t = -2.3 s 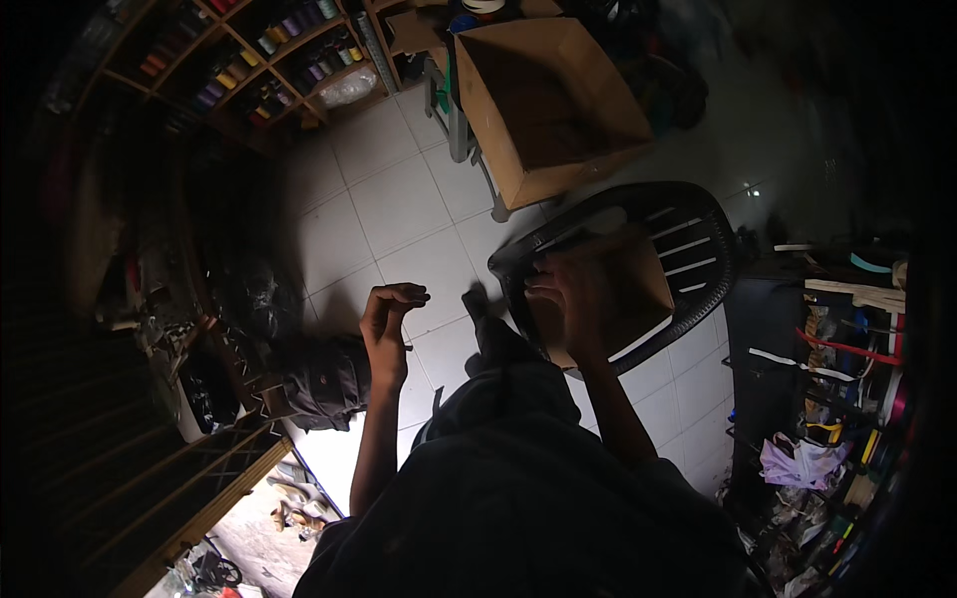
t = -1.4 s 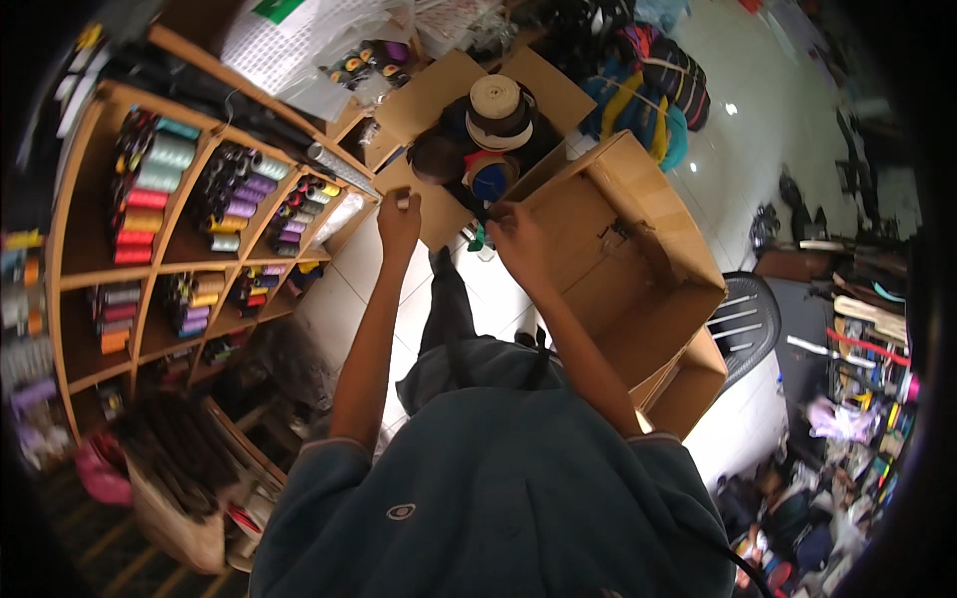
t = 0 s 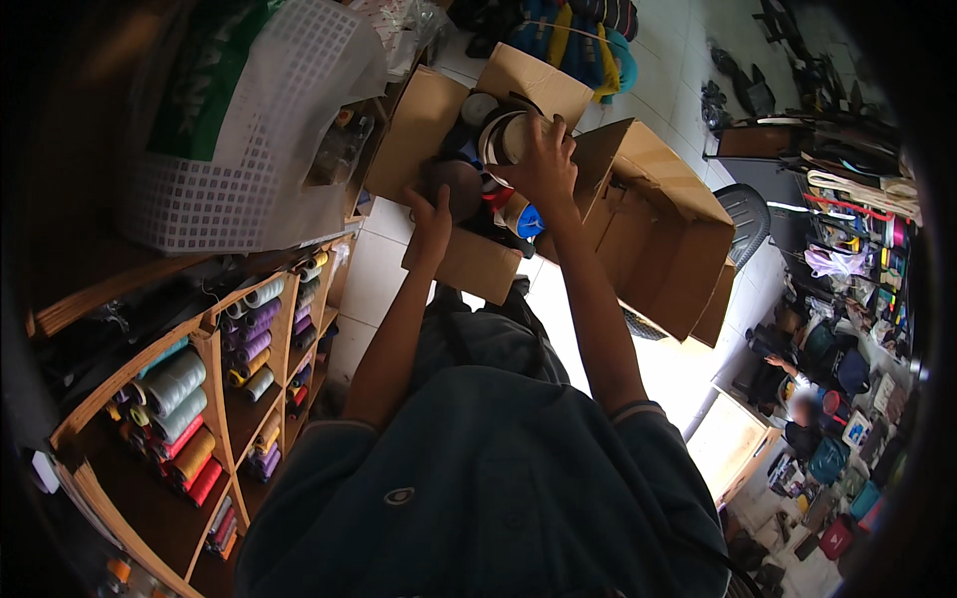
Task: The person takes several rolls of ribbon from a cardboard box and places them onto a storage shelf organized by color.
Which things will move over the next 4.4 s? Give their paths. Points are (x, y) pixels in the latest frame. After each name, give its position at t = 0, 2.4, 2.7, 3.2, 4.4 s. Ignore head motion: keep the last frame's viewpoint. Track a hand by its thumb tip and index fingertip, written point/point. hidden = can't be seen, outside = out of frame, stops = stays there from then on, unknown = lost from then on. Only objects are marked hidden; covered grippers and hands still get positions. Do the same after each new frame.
stack of cream and brown ribbon rolls: (517, 139) (627, 468) (644, 481) (683, 484) (738, 447)
left hand: (445, 185)/(409, 179) (651, 471)/(659, 462) (659, 442)/(658, 426) (722, 481)/(716, 476) (755, 436)/(750, 439)
right hand: (505, 170)/(533, 112) (649, 498)/(646, 479) (669, 512)/(667, 495) (701, 506)/(703, 485) (752, 468)/(751, 453)

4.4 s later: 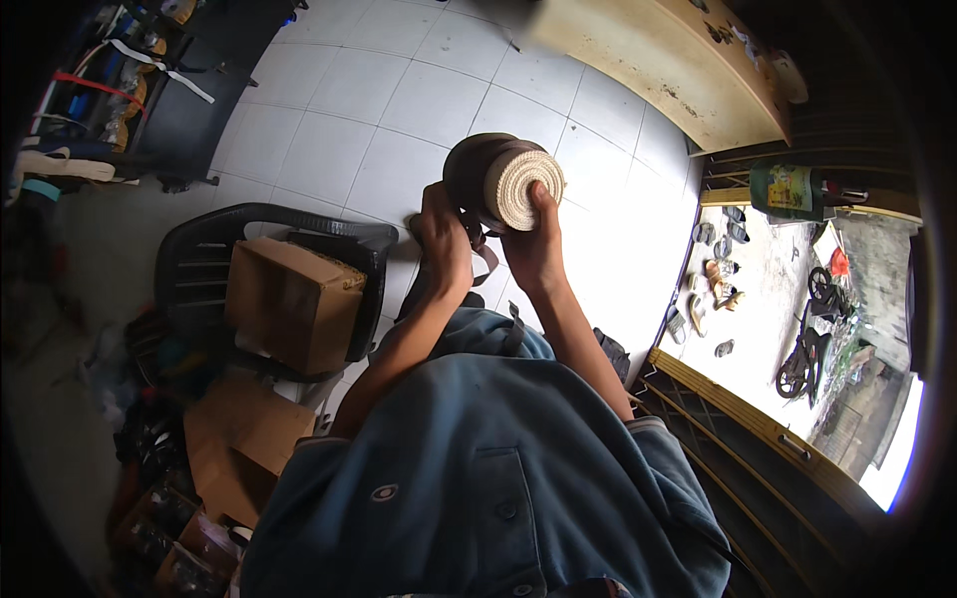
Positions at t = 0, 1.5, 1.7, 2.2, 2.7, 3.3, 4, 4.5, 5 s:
stack of cream and brown ribbon rolls: (504, 181) outside outside outside outside outside outside outside outside
left hand: (435, 182)/(453, 187) outside outside outside outside outside outside outside outside
right hand: (539, 182)/(503, 165) outside outside outside outside outside outside outside outside

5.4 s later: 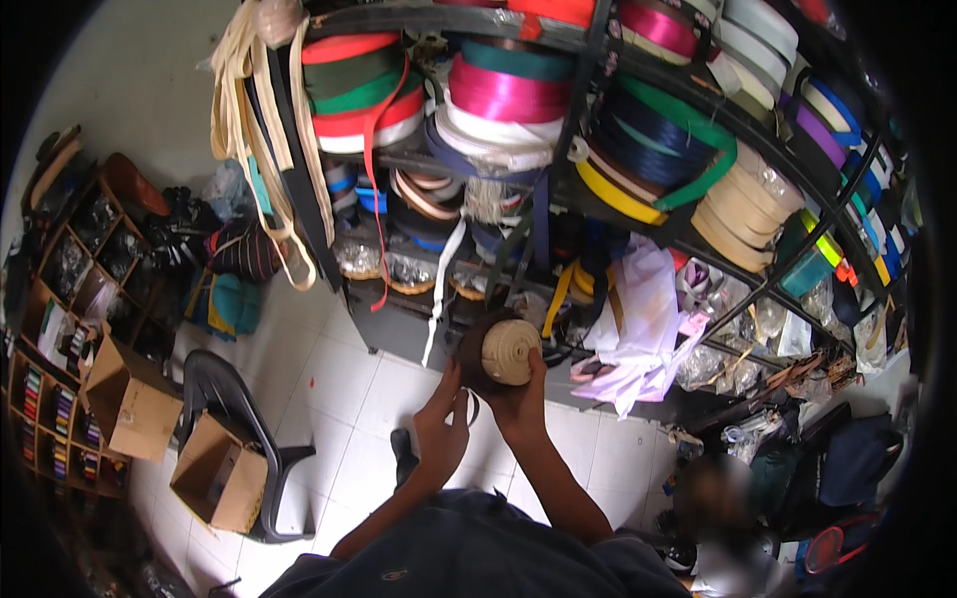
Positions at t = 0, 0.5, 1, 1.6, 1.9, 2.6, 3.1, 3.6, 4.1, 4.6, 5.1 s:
stack of cream and brown ribbon rolls: (501, 353) (435, 225) (402, 223) (393, 141) (411, 11) outside outside outside hidden hidden hidden
left hand: (462, 394)/(454, 361) (403, 270)/(401, 264) (361, 240)/(367, 237) (344, 132)/(386, 129) outside/(425, 9) outside outside outside (397, 2)/outside (291, 508)/(303, 506) outside
right hand: (534, 350)/(500, 337) (472, 221)/(441, 214) (430, 213)/(415, 214) (391, 202)/(453, 130) (430, 68)/outside outside outside outside (487, 88)/(484, 46) (359, 422)/(346, 413) (263, 585)/(250, 578)

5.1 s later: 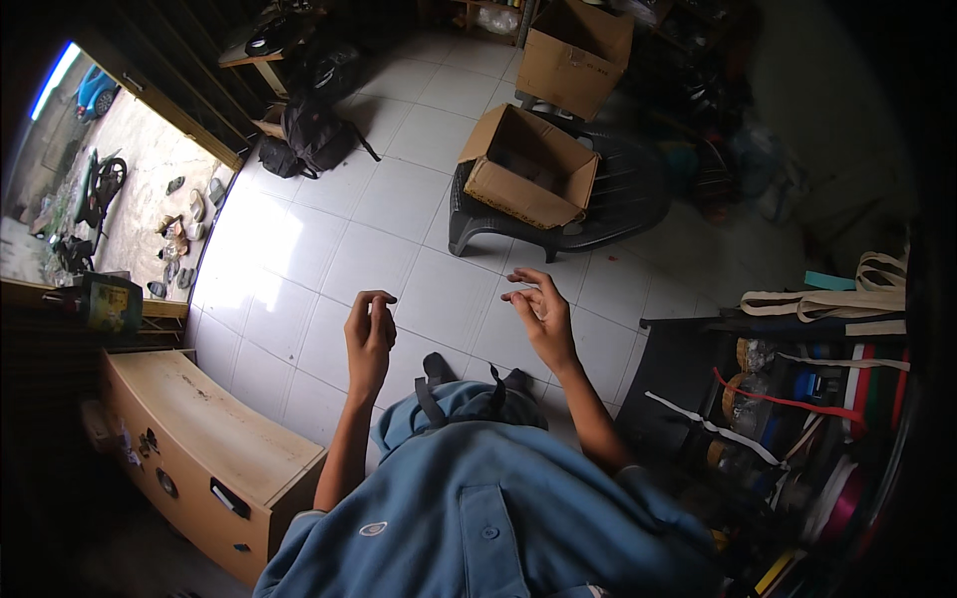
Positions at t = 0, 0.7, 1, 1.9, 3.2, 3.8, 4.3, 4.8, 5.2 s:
left hand: (381, 297)/(394, 305) (306, 138)/(307, 141) (321, 83)/(322, 86) outside (558, 11)/(562, 16) (553, 11)/(557, 19) outside outside outside
right hand: (519, 297)/(519, 275) (394, 112)/(398, 103) (393, 50)/(396, 46) outside (565, 17)/(569, 28) (561, 6)/(566, 28) outside/(564, 5) outside outside

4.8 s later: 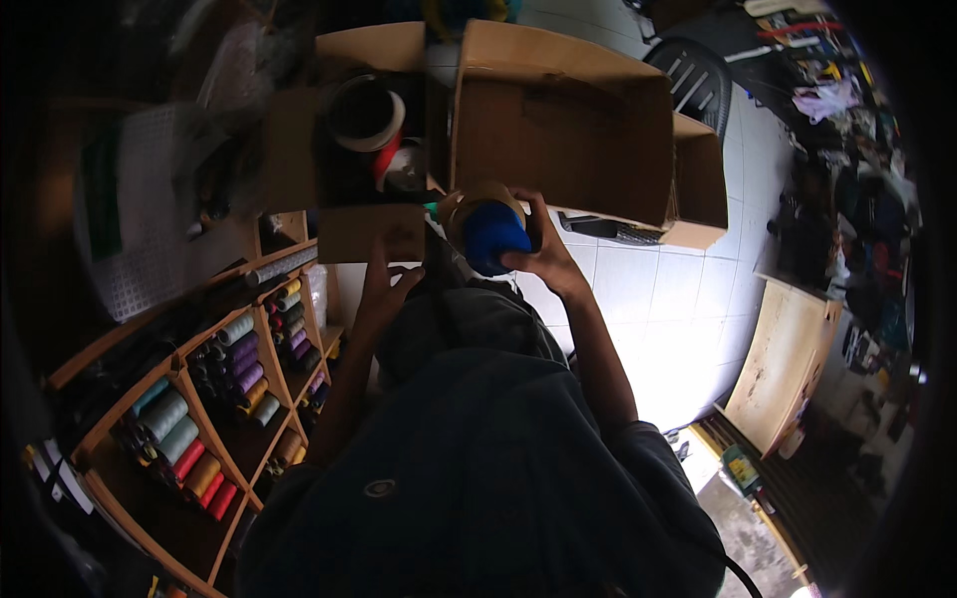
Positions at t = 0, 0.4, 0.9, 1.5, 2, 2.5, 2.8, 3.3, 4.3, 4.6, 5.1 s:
stack of blue and tan ribbon rolls: (489, 230) (672, 380) (740, 396) (806, 362) (822, 353) (845, 330) (861, 300) (863, 258) (865, 155) (864, 143) (857, 121)
left hand: (423, 270)/(402, 225) (590, 350)/(612, 300) (695, 379)/(696, 346) (777, 345)/(771, 328) (808, 340)/(797, 320) (812, 325)/(826, 305) (835, 290)/(833, 275) (837, 201)/(835, 198) (842, 145)/(841, 144) (841, 131)/(841, 115) (843, 109)/(837, 104)
right hand: (498, 266)/(505, 193) (626, 377)/(651, 304) (701, 379)/(706, 352) (764, 370)/(766, 363) (782, 367)/(779, 361) (815, 332)/(822, 308) (839, 308)/(830, 286) (844, 270)/(830, 253) (854, 157)/(842, 149) (854, 145)/(840, 136) (842, 120)/(832, 110)

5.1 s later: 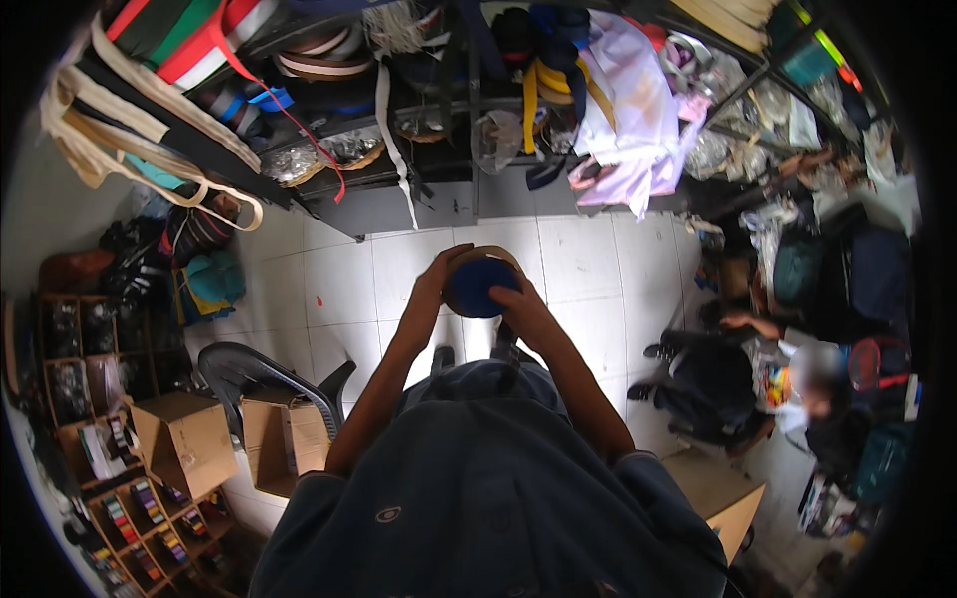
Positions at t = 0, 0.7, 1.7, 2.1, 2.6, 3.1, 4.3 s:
stack of blue and tan ribbon rolls: (481, 283) (423, 239) hidden hidden hidden hidden hidden
left hand: (456, 266)/(467, 248) (424, 247)/(405, 201) unknown
right hand: (489, 289)/(484, 262) (449, 224)/(442, 193) unknown

